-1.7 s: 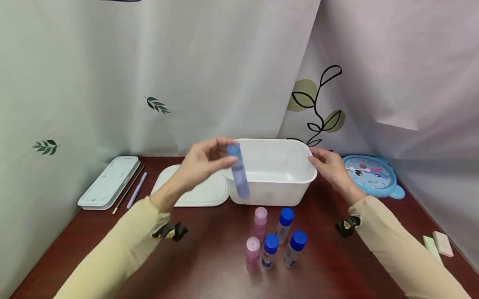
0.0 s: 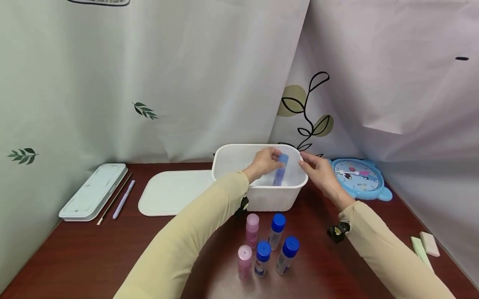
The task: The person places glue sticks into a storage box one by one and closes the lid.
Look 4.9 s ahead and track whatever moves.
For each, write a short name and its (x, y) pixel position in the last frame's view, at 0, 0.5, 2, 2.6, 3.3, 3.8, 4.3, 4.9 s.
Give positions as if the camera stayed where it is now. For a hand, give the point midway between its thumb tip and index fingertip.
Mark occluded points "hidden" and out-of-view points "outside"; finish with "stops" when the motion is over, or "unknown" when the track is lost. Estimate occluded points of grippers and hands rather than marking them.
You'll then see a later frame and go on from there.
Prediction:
translucent pink glue stick: (244, 262) (244, 262) (233, 177) (280, 172) (285, 177) stops
left hand: (281, 161) (266, 165) (228, 159) (282, 164) (287, 175) (278, 170) (252, 219) (253, 227)

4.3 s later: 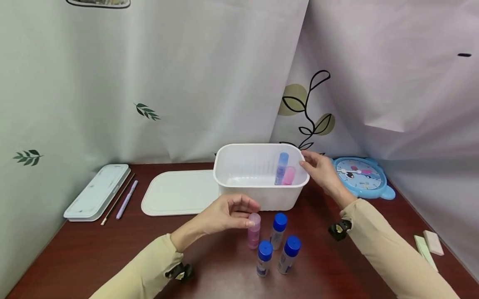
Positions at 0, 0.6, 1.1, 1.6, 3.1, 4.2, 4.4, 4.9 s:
translucent pink glue stick: (254, 231) (253, 231) (248, 169) (262, 163) (263, 170) stops
clear glue stick with blue cap: (263, 259) (263, 259) (263, 259) (263, 259) (263, 259) (265, 259) (265, 259) (256, 238)
left hand: (254, 218) (255, 226) (242, 154) (261, 152) (263, 159) (265, 259) (266, 262) (257, 232)

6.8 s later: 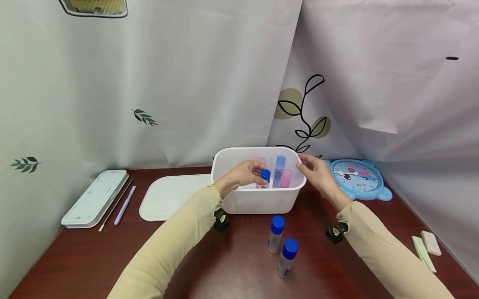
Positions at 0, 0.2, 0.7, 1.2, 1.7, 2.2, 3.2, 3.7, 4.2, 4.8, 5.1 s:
clear glue stick with blue cap: (275, 234) (275, 234) (275, 234) (275, 234) (277, 234) (273, 230) (243, 167) (242, 170) (242, 173) stops
left hand: (265, 180) (265, 180) (263, 172) (268, 210) (279, 229) (275, 220) (238, 154) (242, 160) (242, 166) (241, 164) (239, 156)

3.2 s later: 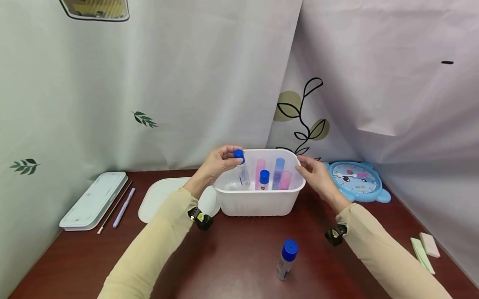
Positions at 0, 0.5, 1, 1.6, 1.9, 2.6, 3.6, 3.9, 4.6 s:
clear glue stick with blue cap: (287, 260) (287, 260) (287, 260) (287, 260) (287, 260) (287, 260) (275, 228) (251, 173) (246, 174)
left hand: (238, 156) (241, 162) (241, 168) (240, 166) (239, 158) (287, 245) (280, 215) (251, 157) (246, 166)

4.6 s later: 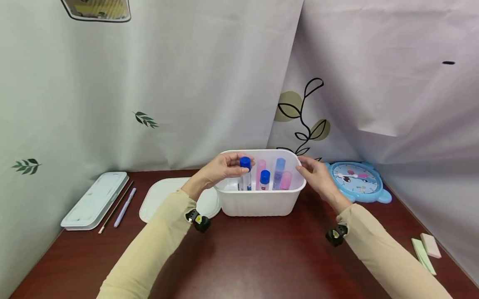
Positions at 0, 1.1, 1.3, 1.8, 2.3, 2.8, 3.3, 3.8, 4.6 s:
left hand: (247, 166) (248, 182) (247, 183) (242, 173) (172, 179) (135, 200) (132, 202) (130, 192) unknown

